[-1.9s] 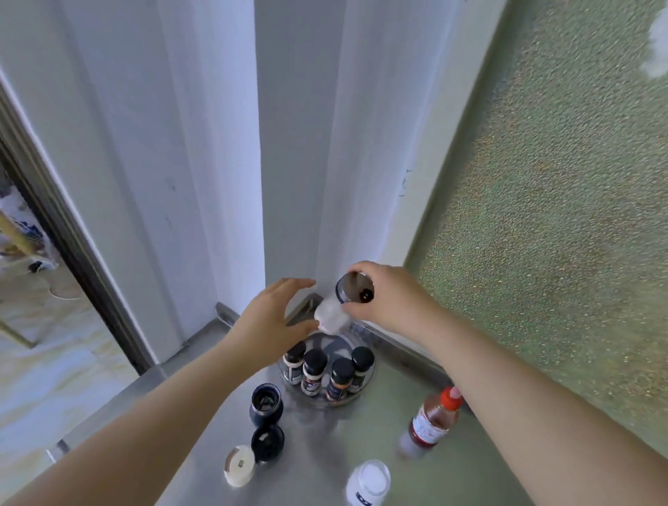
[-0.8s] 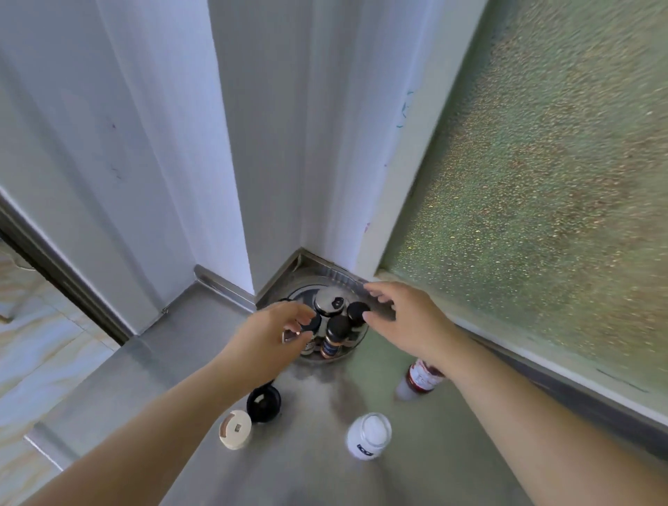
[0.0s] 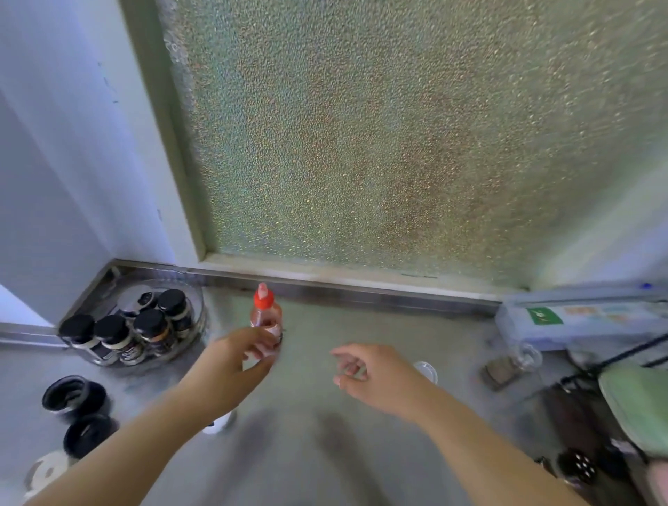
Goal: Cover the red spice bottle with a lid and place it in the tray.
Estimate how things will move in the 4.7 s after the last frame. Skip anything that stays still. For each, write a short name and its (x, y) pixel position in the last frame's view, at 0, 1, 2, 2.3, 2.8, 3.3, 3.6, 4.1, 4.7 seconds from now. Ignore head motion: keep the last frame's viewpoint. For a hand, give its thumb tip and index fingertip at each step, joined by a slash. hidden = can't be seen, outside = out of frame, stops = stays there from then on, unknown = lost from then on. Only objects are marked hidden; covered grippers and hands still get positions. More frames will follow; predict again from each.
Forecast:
red-capped sauce bottle: (265, 315) (264, 344) (300, 341) (287, 339) (269, 326) (239, 325) (224, 323) (144, 250) (85, 297)
left hand: (271, 358)/(280, 348) (226, 359)/(230, 329) (310, 373)/(309, 312) (290, 378)/(290, 318) (277, 362)/(273, 299) (255, 358)/(240, 306) (200, 347)/(188, 298) (38, 314)/(36, 291) (3, 364)/(4, 348)
right hand: (333, 376)/(327, 351) (257, 337)/(270, 324) (319, 339)/(311, 308) (295, 339)/(306, 324) (287, 330)/(276, 299) (232, 331)/(233, 304) (219, 302)/(225, 292) (132, 234)/(131, 225) (72, 288)/(75, 274)

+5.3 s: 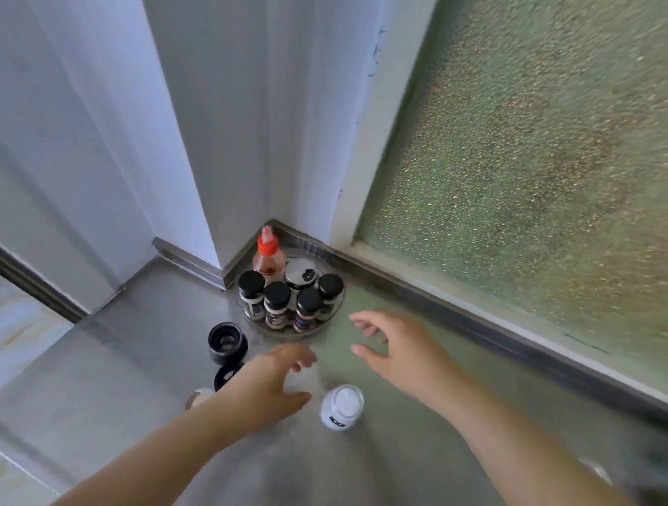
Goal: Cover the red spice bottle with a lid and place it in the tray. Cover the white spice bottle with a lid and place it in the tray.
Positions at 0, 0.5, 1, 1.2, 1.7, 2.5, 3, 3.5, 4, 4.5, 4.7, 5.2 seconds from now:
white spice bottle with black label: (341, 408) (341, 405) (300, 399) (230, 422) (99, 438) (267, 285) (586, 305) (560, 339) (366, 286) (455, 256) (472, 273) (513, 337)
beige lid: (198, 400) (198, 400) (198, 400) (199, 403) (200, 411) (354, 233) outside outside (516, 208) (614, 125) (656, 141) hidden
left hand: (311, 389)/(319, 354) (351, 433)/(355, 392) (326, 442)/(310, 399) (251, 470)/(231, 426) (115, 473)/(89, 427) (306, 360)/(284, 251) outside unknown
right hand: (352, 346)/(345, 316) (406, 419)/(397, 392) (358, 414)/(345, 390) (316, 420)/(306, 395) (195, 410)/(180, 381) (370, 287)/(340, 201) outside unknown

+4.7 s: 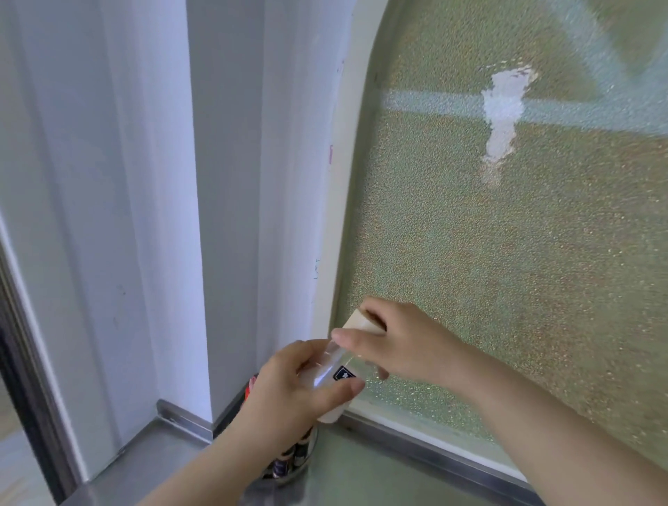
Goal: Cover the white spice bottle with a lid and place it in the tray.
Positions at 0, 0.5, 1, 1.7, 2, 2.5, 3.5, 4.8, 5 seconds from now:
white spice bottle with black label: (334, 376) (332, 392) (320, 417) (315, 415) (315, 399) (295, 397) (301, 405) (286, 419) (319, 419)
beige lid: (362, 326) (356, 323) (357, 353) (345, 360) (345, 352) (331, 360) (333, 384) (305, 382) (332, 383)
left hand: (364, 382)/(343, 360) (356, 381)/(365, 374) (338, 411)/(358, 406) (341, 428)/(347, 390) (344, 420)/(337, 366) (329, 416)/(321, 357) (328, 433)/(317, 368) (315, 431)/(303, 386) (287, 437)/(273, 396)
right hand: (330, 335)/(358, 335) (330, 328)/(354, 344) (331, 380)/(337, 356) (309, 361)/(337, 371) (311, 353)/(339, 361) (321, 386)/(305, 332) (316, 363)/(326, 377) (287, 411)/(285, 370) (316, 408)/(322, 378)

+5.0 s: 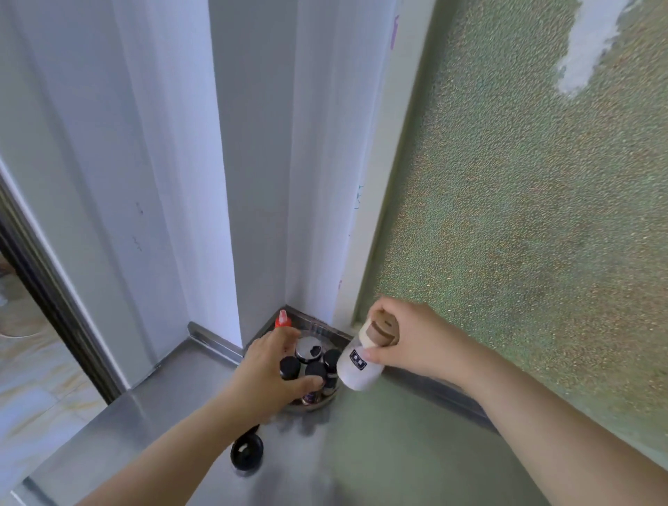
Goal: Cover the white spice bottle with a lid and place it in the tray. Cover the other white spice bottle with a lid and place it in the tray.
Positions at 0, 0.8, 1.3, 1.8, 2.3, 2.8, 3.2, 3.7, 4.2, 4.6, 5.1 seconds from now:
white spice bottle with black label: (359, 364) (331, 340) (330, 351) (329, 364) stops
beige lid: (379, 330) (339, 324) (330, 340) (330, 350) stops
glass bottle of white spice: hidden hidden hidden outside outside outside outside (317, 454) (173, 465) (133, 449) (229, 406)
black grinder top with steel band: (247, 413) (247, 413) (247, 413) (247, 413) (247, 413) (247, 413) (247, 413) (247, 413) (242, 416) (237, 415) (312, 341)
left hand: (325, 381)/(309, 336) (267, 374)/(267, 347) (268, 377)/(269, 351) (385, 416)/(385, 388) outside outside outside (338, 475)/(330, 424) (202, 471)/(196, 432) (162, 453)/(162, 416) (259, 413)/(259, 375)
right hand: (360, 356)/(367, 323) (331, 336)/(336, 305) (324, 340)/(330, 318) (425, 425)/(424, 389) outside outside outside (371, 471)/(362, 438) (237, 430)/(233, 391) (228, 404)/(233, 396) (302, 367)/(289, 338)

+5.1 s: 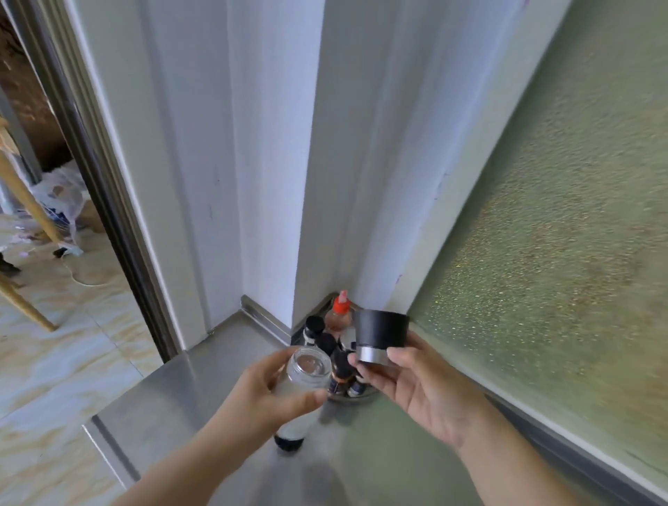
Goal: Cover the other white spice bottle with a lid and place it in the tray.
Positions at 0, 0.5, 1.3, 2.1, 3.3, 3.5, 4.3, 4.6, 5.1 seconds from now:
glass bottle of white spice: (303, 391) (573, 490) outside (646, 505) outside outside outside (637, 504) outside
black grinder top with steel band: (380, 335) (631, 462) outside outside outside outside outside outside (627, 485)
left hand: (333, 405)/(329, 363) outside/(599, 462) outside outside outside outside outside outside/(659, 465) outside/(561, 469)
right hand: (381, 364)/(362, 330) outside/(646, 407) outside outside outside outside outside outside outside/(602, 470)

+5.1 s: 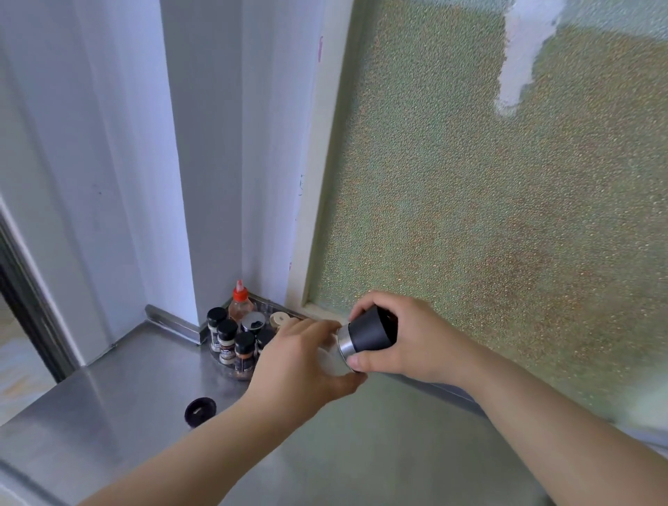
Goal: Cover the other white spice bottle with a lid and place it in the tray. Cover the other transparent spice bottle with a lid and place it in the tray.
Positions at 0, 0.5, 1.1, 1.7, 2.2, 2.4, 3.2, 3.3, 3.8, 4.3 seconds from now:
glass bottle of white spice: (332, 356) (296, 344) (302, 331) (266, 337) (250, 349) (247, 349) (254, 353) (254, 353) hidden hidden
black grinder top with steel band: (367, 332) (323, 319) (321, 308) (279, 321) (259, 334) (257, 335) (255, 330) (255, 330) hidden hidden
round black lid with steel rim: (200, 412) (200, 412) (200, 412) (200, 412) (200, 412) (200, 412) (270, 381) (313, 376) outside outside
left hand: (364, 373)/(345, 340) (330, 371)/(314, 321) (265, 352)/(273, 321) (217, 343)/(226, 313) (220, 335)/(226, 305) (198, 338)/(208, 308) (272, 398)/(277, 366) (314, 394)/(321, 361) outside/(556, 488) outside
right hand: (344, 363)/(348, 323) (303, 346)/(313, 303) (309, 327)/(312, 297) (270, 338)/(269, 308) (255, 346)/(253, 318) (249, 351)/(253, 309) (307, 371)/(308, 347) (328, 385)/(335, 364) outside/(548, 492) outside

